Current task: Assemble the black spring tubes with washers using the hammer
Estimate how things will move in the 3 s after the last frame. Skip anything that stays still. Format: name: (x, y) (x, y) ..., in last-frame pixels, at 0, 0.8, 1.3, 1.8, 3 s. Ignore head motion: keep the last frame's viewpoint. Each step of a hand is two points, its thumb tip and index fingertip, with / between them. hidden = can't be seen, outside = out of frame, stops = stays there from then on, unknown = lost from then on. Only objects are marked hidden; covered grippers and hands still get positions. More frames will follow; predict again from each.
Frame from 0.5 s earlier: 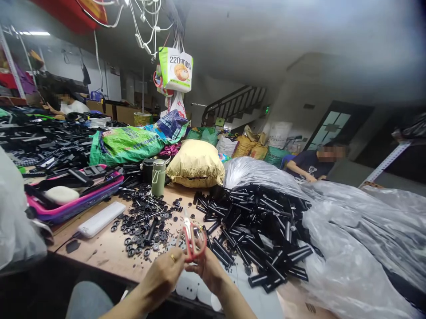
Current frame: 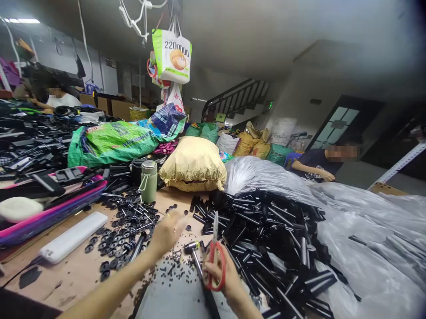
red-handled scissors: (215, 255) (207, 224) (204, 221) (204, 217) hidden
left hand: (185, 224)/(187, 217) (169, 187)/(171, 190) (176, 190)/(170, 188) (171, 182)/(173, 186) (173, 175)/(168, 175)
right hand: (206, 266)/(210, 246) (199, 230)/(202, 222) (196, 226)/(200, 219) (197, 221)/(200, 216) unknown

